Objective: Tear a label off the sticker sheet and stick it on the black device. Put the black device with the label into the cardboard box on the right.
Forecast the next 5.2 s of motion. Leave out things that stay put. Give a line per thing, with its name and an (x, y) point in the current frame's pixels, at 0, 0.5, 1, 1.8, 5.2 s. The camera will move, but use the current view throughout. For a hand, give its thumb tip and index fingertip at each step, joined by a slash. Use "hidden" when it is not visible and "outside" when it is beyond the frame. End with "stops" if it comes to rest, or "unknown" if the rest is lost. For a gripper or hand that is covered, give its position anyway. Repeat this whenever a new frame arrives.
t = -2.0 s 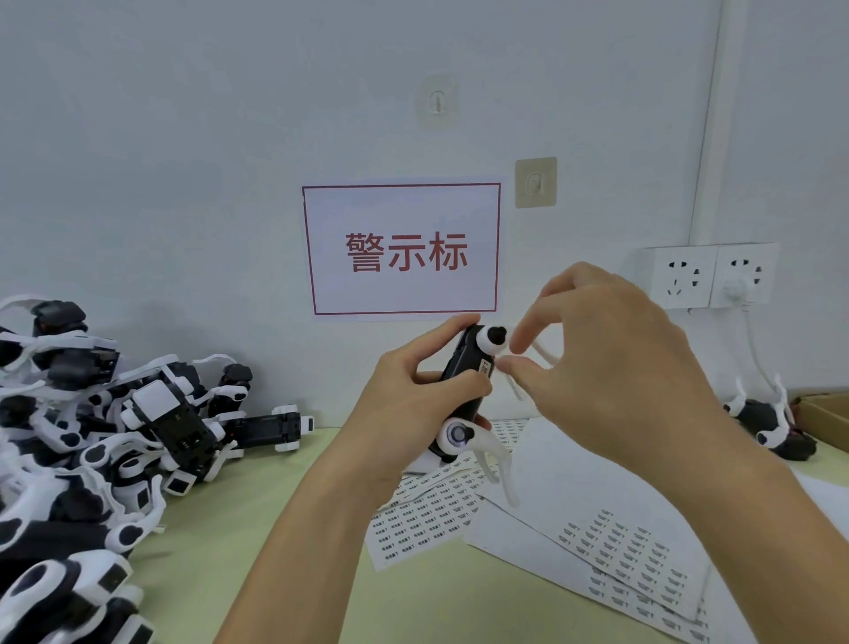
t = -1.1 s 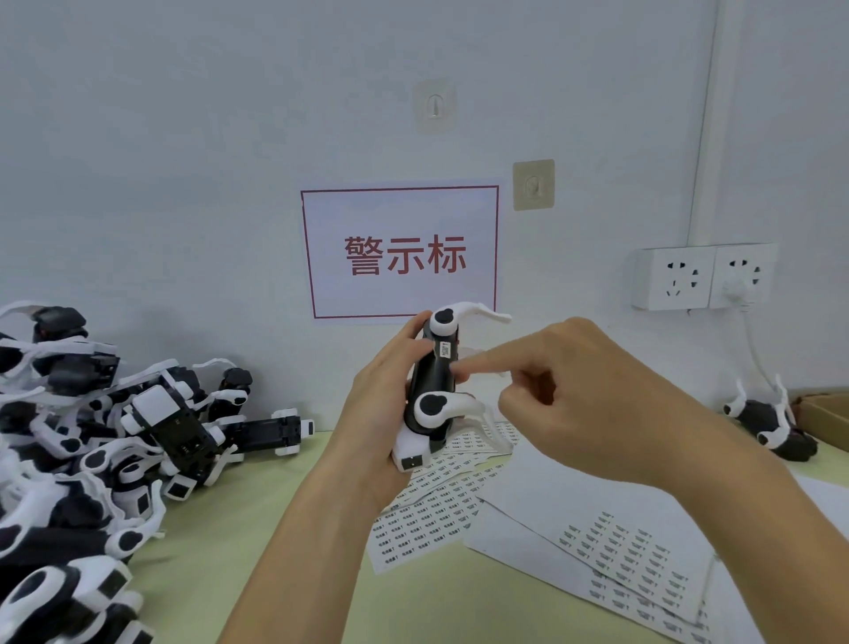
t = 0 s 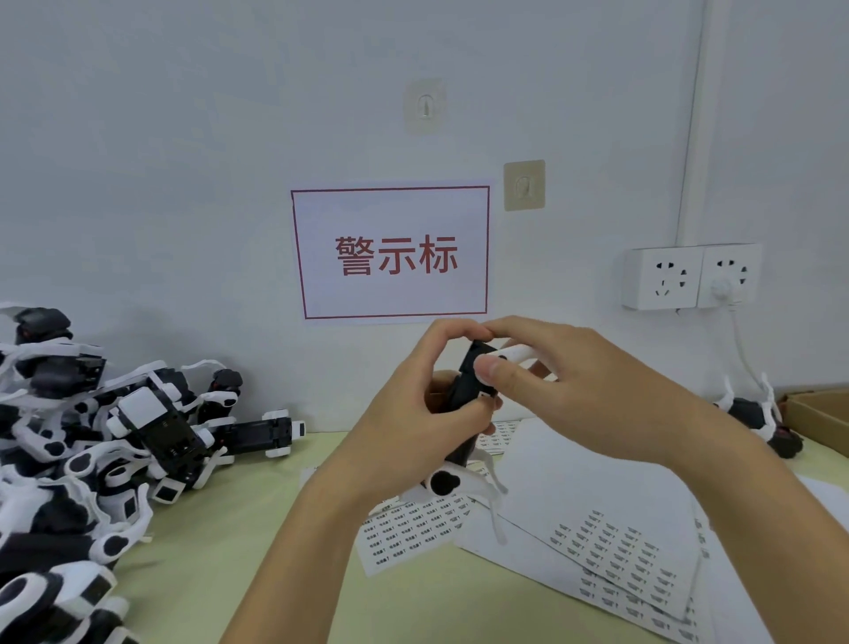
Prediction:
black and white robot dog device: (463, 412) (467, 417) (489, 345) (525, 403) hidden
left hand: (490, 395)/(493, 338) (494, 412)/(489, 350) (460, 349)/(446, 346) (490, 353)/(478, 348) unknown
right hand: (479, 354)/(453, 339) (471, 372)/(466, 383) (535, 300)/(515, 317) (539, 398)/(528, 430) unknown

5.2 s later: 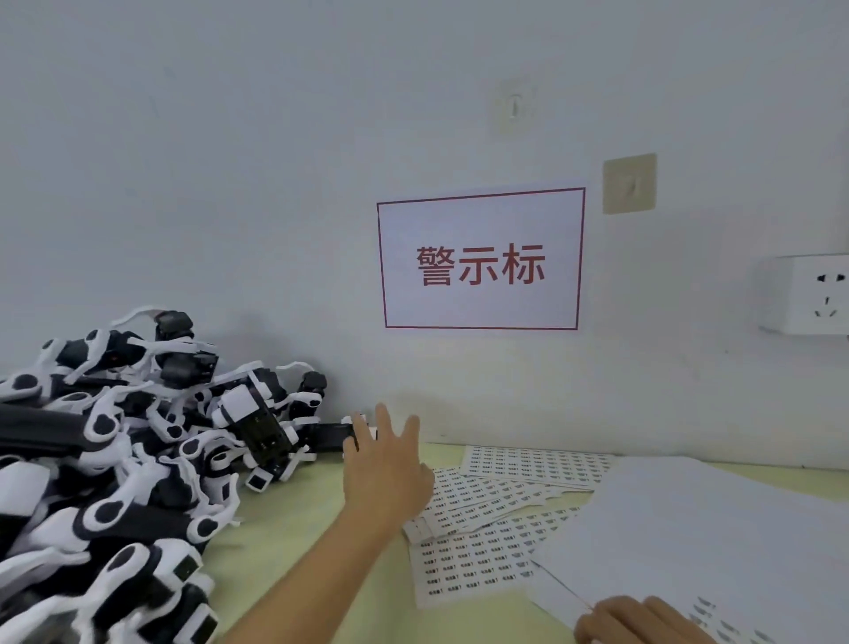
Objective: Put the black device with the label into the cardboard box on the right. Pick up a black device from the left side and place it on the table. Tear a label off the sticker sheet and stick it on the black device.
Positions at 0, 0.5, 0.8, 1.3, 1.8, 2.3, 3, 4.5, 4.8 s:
black and white robot dog device: (332, 437) (384, 436) (416, 435) (473, 434) (474, 479) (498, 481) (440, 490) stops
white sticker sheet: (703, 558) (703, 558) (703, 558) (703, 558) (703, 558) (703, 558) (703, 558) (709, 580) (701, 582)

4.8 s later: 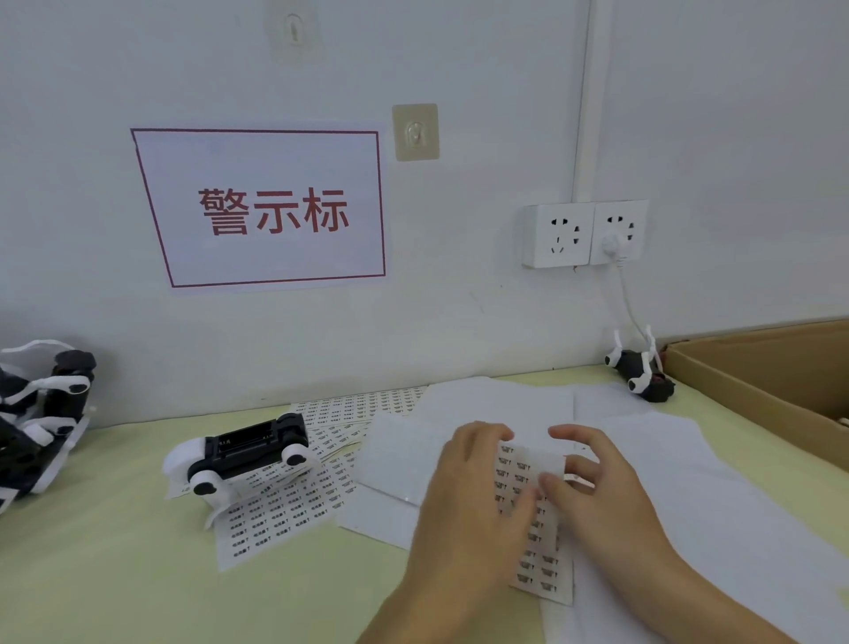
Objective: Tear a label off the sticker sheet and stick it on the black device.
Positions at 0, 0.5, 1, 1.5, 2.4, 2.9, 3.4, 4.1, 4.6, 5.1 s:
white sticker sheet: (471, 467) (469, 470) (466, 466) (466, 464) (471, 453) (472, 449) (474, 448) (477, 454) stops
left hand: (537, 479)/(519, 430) (534, 493)/(529, 464) (517, 484)/(524, 476) (511, 475)/(518, 477) (505, 473)/(511, 481) (509, 475)/(513, 479) (507, 472)/(514, 484) (464, 461)/(480, 475) (473, 463)/(486, 483) (487, 464)/(512, 462)
right hand: (543, 476)/(542, 436) (523, 482)/(528, 439) (516, 488)/(530, 451) (516, 490)/(532, 448) (515, 495)/(531, 452) (513, 493)/(530, 449) (516, 495)/(526, 449) (524, 496)/(509, 458) (499, 500)/(461, 469) (502, 493)/(477, 450)

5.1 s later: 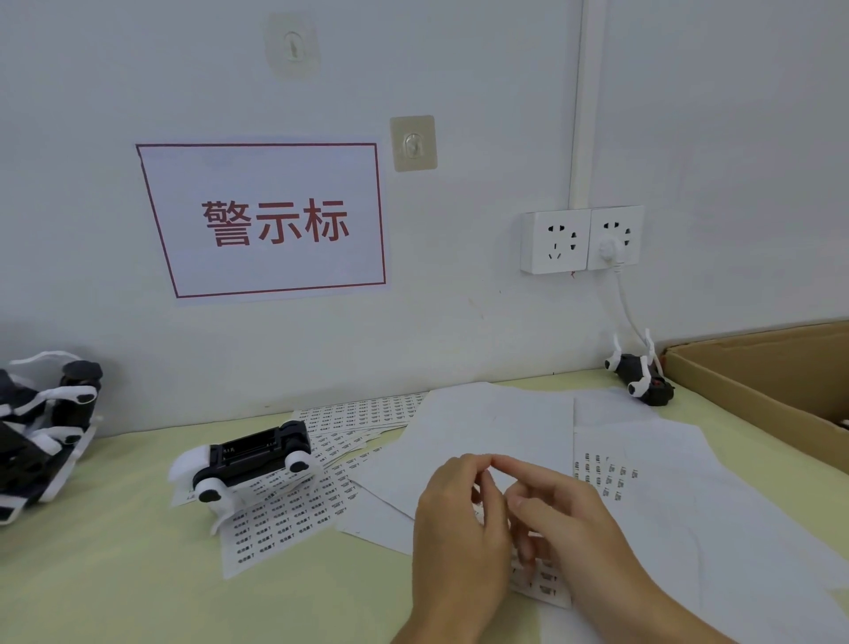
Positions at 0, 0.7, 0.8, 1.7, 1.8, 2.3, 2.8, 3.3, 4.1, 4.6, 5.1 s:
black and white robot dog device: (248, 457) (248, 457) (248, 457) (248, 457) (248, 457) (248, 457) (278, 435) (379, 456) (357, 523) (347, 526) (341, 531)
small white label: hidden (498, 474) (499, 475) (516, 487) (523, 482) (517, 486) (514, 487) (515, 486) (496, 497) (417, 466) (375, 481)
left hand: (486, 469)/(511, 467) (490, 477)/(502, 497) (491, 476)/(501, 498) (495, 485)/(504, 526) (466, 473)/(488, 504) (283, 438)/(316, 379) (307, 439)/(281, 418) (395, 437)/(382, 397) (400, 506)/(357, 435) (386, 505)/(364, 440) (381, 513)/(367, 433)
right hand: (502, 498)/(476, 456) (520, 489)/(495, 481) (520, 486)/(502, 479) (518, 489)/(517, 499) (524, 486)/(524, 496) (523, 490)/(520, 502) (520, 493)/(516, 504) (519, 491)/(518, 502) (506, 508)/(503, 520) (419, 476)/(423, 464) (367, 477)/(377, 484)

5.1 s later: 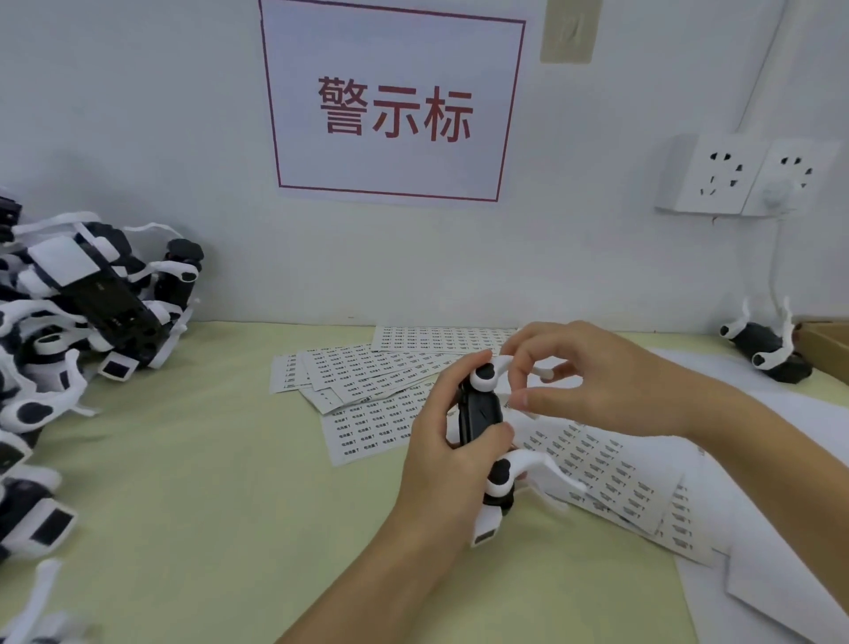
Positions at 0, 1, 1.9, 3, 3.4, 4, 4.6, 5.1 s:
small white label: (509, 400) (502, 413) stops
left hand: (516, 434)/(506, 348) (517, 433)/(515, 360) (503, 413)/(509, 365) (512, 432)/(504, 365) (510, 432)/(501, 364) (511, 431)/(504, 364) (510, 434)/(503, 365) (514, 423)/(501, 365)

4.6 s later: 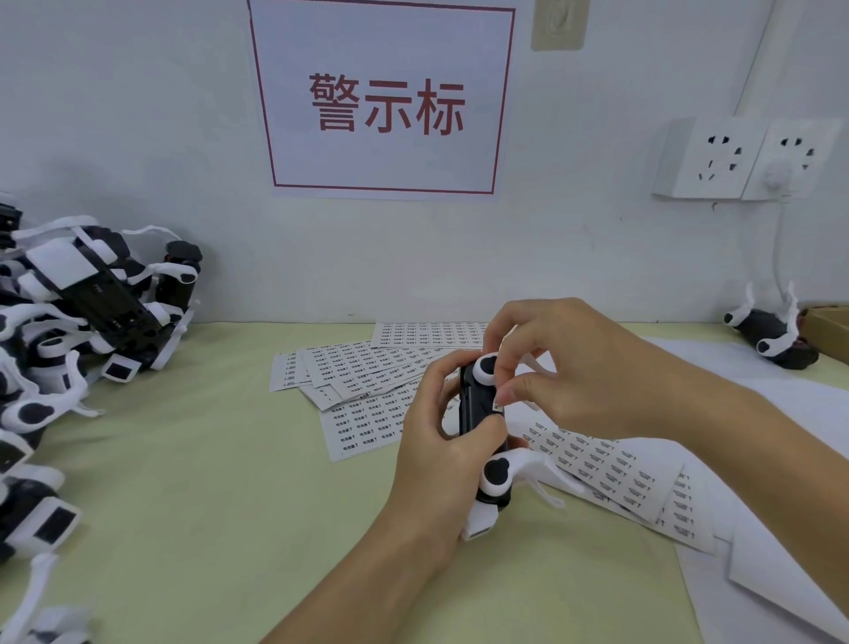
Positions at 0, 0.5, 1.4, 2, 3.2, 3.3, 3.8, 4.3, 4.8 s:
black and white robot dog device: (484, 437) (482, 436) (481, 436) (480, 436) (473, 431) (469, 429) (461, 430) (476, 430) (476, 430)
small white label: (497, 406) (496, 405) hidden hidden (477, 392) (471, 388) (457, 388) (482, 393) (483, 394)
left hand: (505, 423)/(497, 354) (509, 412)/(496, 354) (501, 403)/(497, 355) (501, 405)/(497, 355) (493, 406)/(478, 352) (484, 405)/(472, 354) (475, 399)/(469, 354) (487, 405)/(475, 344) (492, 406)/(485, 344)
right hand: (487, 391)/(501, 403) (486, 388)/(500, 403) (483, 387)/(499, 400) (481, 381)/(490, 389) (502, 363)/(500, 377) (511, 358)/(485, 377) (531, 374)/(451, 400) (479, 380)/(451, 327) (482, 397)/(446, 363)

